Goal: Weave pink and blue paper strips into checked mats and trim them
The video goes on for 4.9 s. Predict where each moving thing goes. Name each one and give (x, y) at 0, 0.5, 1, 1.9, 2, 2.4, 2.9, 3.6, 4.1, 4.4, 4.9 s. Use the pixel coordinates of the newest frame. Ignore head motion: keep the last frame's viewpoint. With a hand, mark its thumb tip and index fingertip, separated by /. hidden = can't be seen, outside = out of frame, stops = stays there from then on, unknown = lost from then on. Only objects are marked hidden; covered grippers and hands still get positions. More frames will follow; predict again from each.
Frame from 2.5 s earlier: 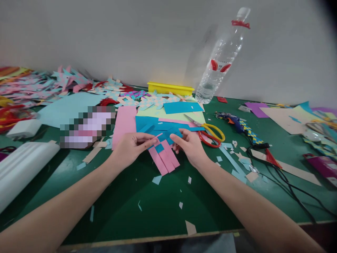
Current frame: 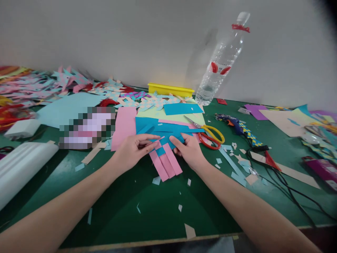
pink and blue woven paper strips: (164, 156) (165, 153) (168, 146) (167, 148) (166, 152) (165, 156) (164, 158) (161, 164) (161, 163) (161, 163) (161, 160)
left hand: (160, 144)/(161, 139) (156, 138)/(160, 135) (158, 142)/(154, 125) (154, 136)/(158, 129) (158, 140)/(161, 131) (161, 145)/(162, 136) (161, 144)/(163, 136) (164, 151)/(163, 142) (165, 152)/(162, 148) (164, 152)/(163, 144) (161, 147)/(160, 142)
right hand: (171, 137)/(175, 146) (172, 135)/(176, 143) (179, 129)/(181, 138) (178, 131)/(180, 140) (174, 133)/(178, 143) (171, 137)/(175, 146) (171, 137)/(174, 146) (166, 144)/(173, 152) (166, 146)/(172, 154) (166, 146)/(171, 154) (168, 143)/(172, 150)

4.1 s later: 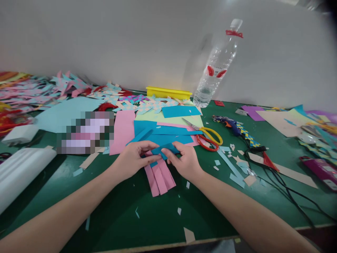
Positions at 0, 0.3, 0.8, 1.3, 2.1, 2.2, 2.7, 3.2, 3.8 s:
pink and blue woven paper strips: (159, 167) (159, 167) (159, 163) (158, 164) (158, 159) (159, 159) (158, 162) (159, 164) (159, 159)
left hand: (162, 156)/(160, 152) (162, 155)/(161, 148) (159, 151)/(158, 146) (158, 151)/(158, 146) (157, 147)/(156, 142) (157, 148)/(157, 143) (156, 145)/(156, 142) (158, 148)/(157, 148) (155, 144)/(154, 143)
right hand: (163, 150)/(170, 158) (163, 150)/(168, 158) (165, 147)/(170, 153) (166, 147)/(168, 153) (169, 141)/(170, 148) (169, 141)/(169, 147) (167, 142)/(167, 147) (168, 143)/(171, 153) unknown

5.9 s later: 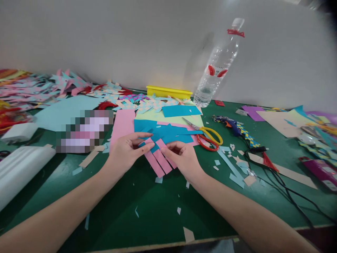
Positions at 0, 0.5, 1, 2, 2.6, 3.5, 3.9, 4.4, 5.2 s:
pink and blue woven paper strips: (159, 153) (153, 164) (151, 153) (157, 155) (157, 154) (157, 151) (157, 149) (156, 146) (163, 168)
left hand: (155, 144)/(152, 136) (157, 150)/(142, 154) (150, 140)/(147, 142) (157, 150)/(157, 150) (157, 151)/(158, 152) (156, 148)/(153, 148) (160, 156)/(157, 152) (157, 152)/(153, 150) (163, 170)/(167, 149)
right hand: (161, 149)/(162, 150) (154, 162)/(156, 163) (158, 155)/(162, 162) (160, 158)/(158, 157) (161, 157)/(159, 158) (165, 159)/(163, 155) (164, 157)/(163, 155) (162, 155)/(178, 161) (176, 137)/(179, 124)

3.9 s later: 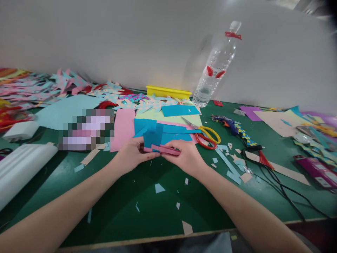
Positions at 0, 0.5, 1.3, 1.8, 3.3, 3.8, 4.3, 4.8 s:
pink and blue woven paper strips: (157, 146) (156, 144) (163, 165) (161, 167) (161, 173) stops
left hand: (161, 153)/(157, 150) (157, 149)/(153, 147) (163, 166)/(167, 147) (155, 155)/(151, 150) (151, 168)/(155, 155) (151, 170)/(155, 158) (152, 169)/(156, 157) (154, 170)/(157, 158)
right hand: (164, 154)/(163, 153) (162, 152)/(178, 158) (176, 135)/(179, 123) (162, 162)/(158, 154) (161, 170)/(158, 160) (162, 168)/(158, 161) (161, 180)/(158, 162) (162, 179)/(158, 163)

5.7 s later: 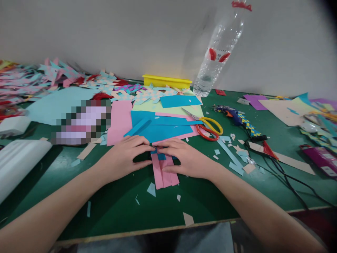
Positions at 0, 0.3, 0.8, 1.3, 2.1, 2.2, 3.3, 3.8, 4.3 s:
left hand: (151, 161)/(154, 151) (149, 158)/(156, 152) (156, 168)/(161, 153) (155, 166)/(160, 154) (152, 165)/(154, 153) (152, 166)/(153, 155) (154, 166)/(156, 157) (154, 167)/(158, 153) (155, 169)/(160, 154)
right hand: (163, 171)/(155, 155) (171, 162)/(163, 148) (173, 161)/(167, 152) (174, 163)/(167, 152) (161, 167)/(159, 156) (161, 166)/(160, 156) stops

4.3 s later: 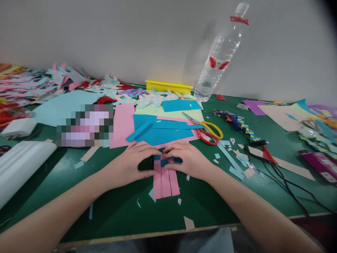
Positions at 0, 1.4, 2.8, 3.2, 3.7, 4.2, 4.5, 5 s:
left hand: (157, 172)/(162, 157) (158, 175)/(162, 161) (154, 167)/(164, 160) (161, 190)/(174, 171) (160, 188)/(172, 173) (160, 189)/(171, 176) (159, 189)/(172, 172) (161, 193)/(176, 172)
right hand: (165, 169)/(163, 160) (172, 166)/(168, 155) (179, 163)/(179, 152) (179, 167)/(178, 164) (181, 164)/(181, 164) (183, 162)/(183, 164) (182, 166)/(184, 161) (185, 162)/(183, 164)

